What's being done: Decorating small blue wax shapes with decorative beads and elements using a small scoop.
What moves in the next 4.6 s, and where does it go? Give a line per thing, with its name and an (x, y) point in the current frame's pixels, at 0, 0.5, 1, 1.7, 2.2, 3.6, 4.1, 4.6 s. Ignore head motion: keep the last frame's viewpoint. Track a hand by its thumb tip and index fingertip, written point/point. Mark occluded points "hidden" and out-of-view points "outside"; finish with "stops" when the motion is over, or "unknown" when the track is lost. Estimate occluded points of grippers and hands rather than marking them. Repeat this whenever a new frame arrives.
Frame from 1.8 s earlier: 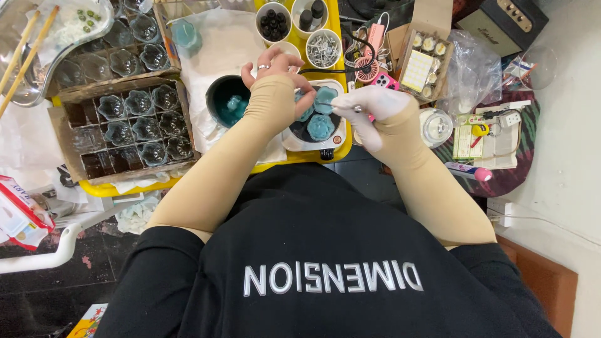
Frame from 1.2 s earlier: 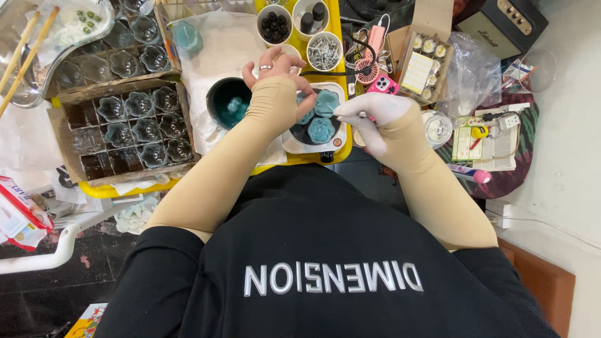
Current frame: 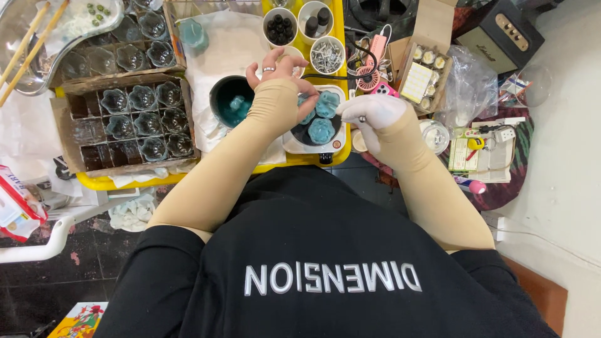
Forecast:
long thin metal scoop: (342, 113) (353, 109) (340, 114) (348, 109) (349, 107) (305, 132) (309, 131) (284, 117)
flower-shaped glass cup with blue wax: (306, 113) (306, 113) (306, 113) (306, 113) (306, 113) (306, 113) (285, 106) (246, 106)
left hand: (312, 104)/(311, 103) (311, 103)/(311, 101) (312, 104)/(310, 104) (311, 102)/(307, 100) (276, 110)/(276, 100) (264, 128)/(278, 99) (267, 124)/(270, 96) (220, 126)/(224, 98)
right hand: (354, 116)/(349, 116) (363, 112)/(362, 112) (353, 120)/(343, 114) (354, 106)/(356, 103) (357, 107)/(355, 102) (306, 134)/(304, 131) (309, 131)/(312, 131) (313, 118)/(325, 118)

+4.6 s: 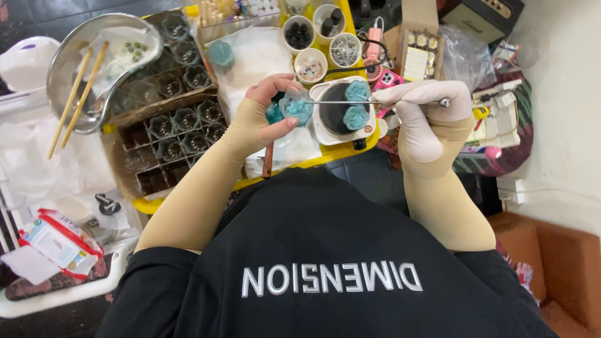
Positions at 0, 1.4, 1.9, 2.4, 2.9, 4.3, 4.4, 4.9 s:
long thin metal scoop: (372, 102) (322, 157) (307, 168) (307, 170) (314, 150) (329, 145) (323, 142) (325, 138)
flower-shaped glass cup with blue wax: (296, 107) (285, 135) (287, 138) (287, 139) (288, 144) (291, 136) (291, 137) (284, 132)
left hand: (296, 124)/(295, 98) (285, 143)/(265, 129) (286, 150)/(268, 133) (288, 148)/(273, 133) (288, 159)/(276, 135) (294, 150)/(278, 131) (294, 151)/(279, 130) (289, 149)/(281, 123)
right hand: (402, 98)/(418, 95) (351, 166)/(342, 176) (337, 186)/(327, 190) (336, 185)/(329, 194) (341, 155)/(338, 163) (348, 150)/(352, 151) (345, 145)/(344, 150) (342, 143)/(344, 145)

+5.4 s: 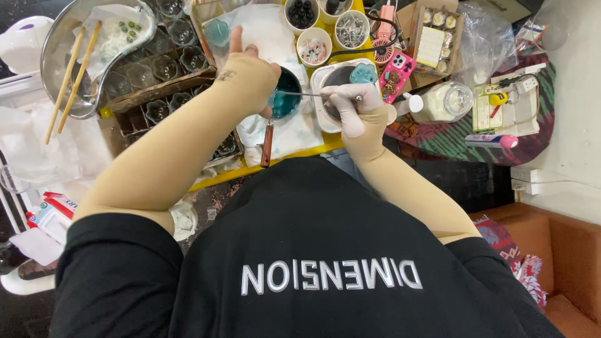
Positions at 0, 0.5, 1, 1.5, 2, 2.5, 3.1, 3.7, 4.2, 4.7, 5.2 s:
long thin metal scoop: (317, 95) (321, 95) (318, 95) (319, 85) (319, 79) (316, 88) (305, 95) (304, 100) (302, 105) (296, 108) (291, 104)
flower-shaped glass cup with blue wax: (274, 111) (270, 101) (267, 92) (259, 90) (259, 89) (257, 89) (260, 90) (260, 90) (257, 96) (262, 99) (257, 95)
left hand: (262, 117)/(261, 80) (261, 105)/(259, 78) (249, 104)/(266, 77) (244, 105)/(253, 72) (245, 104)/(256, 72) (241, 103)/(252, 69) (242, 103)/(257, 73) (246, 107)/(258, 78) (238, 95)/(251, 77) (249, 105)/(252, 83) (246, 116)/(244, 85)
right hand: (336, 96)/(340, 94) (336, 97)/(339, 96) (337, 100)/(341, 97) (350, 85)/(354, 82) (349, 75)/(353, 77) (342, 89)/(348, 89) (323, 105)/(326, 107) (327, 112)/(326, 113) (320, 116)/(321, 116) (311, 119)/(311, 117) (310, 121)/(303, 117)

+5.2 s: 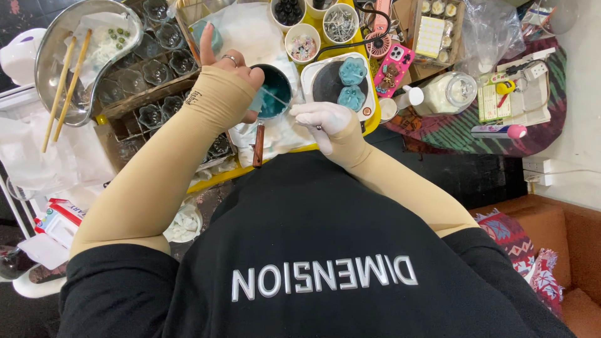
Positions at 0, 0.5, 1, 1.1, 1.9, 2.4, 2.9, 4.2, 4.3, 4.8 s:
long thin metal scoop: (289, 107) (287, 115) (308, 108) (306, 111) (319, 121) (321, 123) (319, 121) (409, 88) (421, 81) (448, 72)
flower-shaped glass cup with blue wax: (256, 100) (257, 97) (235, 98) (233, 97) (227, 105) (223, 108) (223, 110) (308, 105) (318, 98) (341, 83)
left hand: (247, 121)/(243, 90) (256, 120)/(247, 85) (247, 118)/(230, 88) (246, 117)/(226, 89) (238, 125)/(223, 97) (234, 128)/(219, 99) (233, 131)/(219, 102) (307, 121)/(304, 93) (318, 115)/(313, 86) (336, 105)/(334, 74)
right hand: (310, 123)/(302, 120) (308, 135)/(296, 133) (332, 112)/(333, 111) (332, 117)/(333, 116) (344, 131)/(346, 131) (352, 135)/(354, 135) (346, 126)/(347, 128) (462, 105)/(460, 108) (476, 97)/(474, 102) (508, 81)/(504, 84)

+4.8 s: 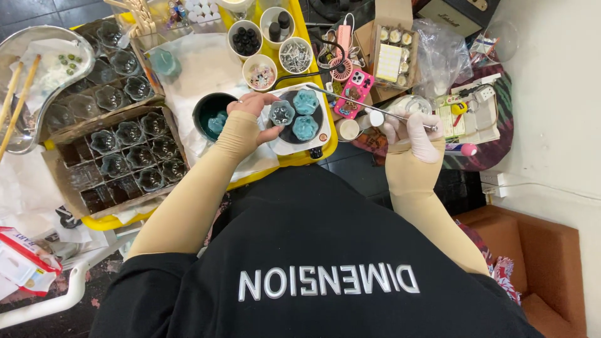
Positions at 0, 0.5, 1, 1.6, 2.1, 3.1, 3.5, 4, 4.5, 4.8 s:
long thin metal scoop: (370, 107) (333, 105) (311, 96) (307, 101) (307, 108) (367, 74) (358, 86) (341, 91) stops
flower-shaped glass cup with blue wax: (305, 101) (305, 101) (305, 101) (305, 101) (305, 101) (305, 101) (305, 101) (291, 96) (297, 96) (299, 90)
left hand: (279, 132)/(275, 103) (286, 132)/(275, 104) (286, 130)/(273, 104) (288, 128)/(272, 103) (289, 129)/(272, 104) (286, 110)/(286, 86) (275, 71)/(312, 85) (275, 83)/(304, 99) (277, 89)/(309, 96) (281, 92)/(311, 79)
right hand: (418, 117)/(416, 119) (343, 105)/(343, 105) (317, 93)/(322, 91) (309, 102)/(312, 100) (309, 113)/(313, 108) (399, 66)/(412, 68) (374, 80)/(382, 80) (355, 90)/(362, 89) (355, 94)/(360, 94) (359, 92)/(363, 91)

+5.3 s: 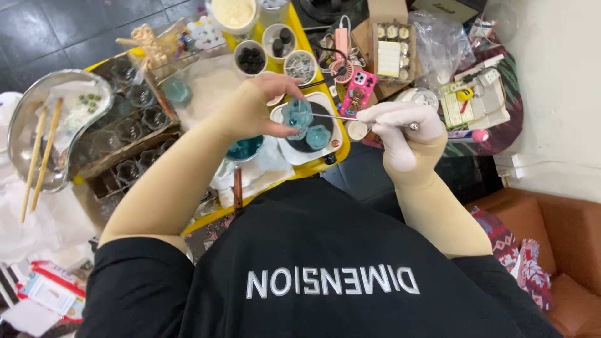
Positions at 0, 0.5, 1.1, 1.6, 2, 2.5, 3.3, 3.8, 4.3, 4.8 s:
long thin metal scoop: (357, 119) (283, 173) (182, 221) (167, 232) (155, 241) (176, 199) (189, 220) (209, 216) (204, 228) (195, 236)
flower-shaped glass cup with blue wax: (298, 115) (224, 170) (161, 202) (147, 210) (148, 208) (158, 215) (148, 218) (159, 219) (167, 214) (173, 209)
left hand: (294, 134)/(299, 101) (253, 176)/(238, 148) (212, 194)/(188, 172) (201, 201)/(181, 178) (203, 203)/(183, 178) (205, 213)/(192, 185) (206, 209)/(178, 189) (212, 214)/(189, 187) (216, 211)/(194, 184) (220, 204)/(197, 182)
right hand: (376, 121)/(391, 120) (305, 177)/(311, 180) (207, 232)/(182, 238) (193, 255)/(174, 259) (178, 270)/(157, 268) (199, 194)/(185, 198) (204, 230)/(203, 231) (231, 222)/(228, 224) (225, 243)/(213, 245) (216, 258)/(203, 258)

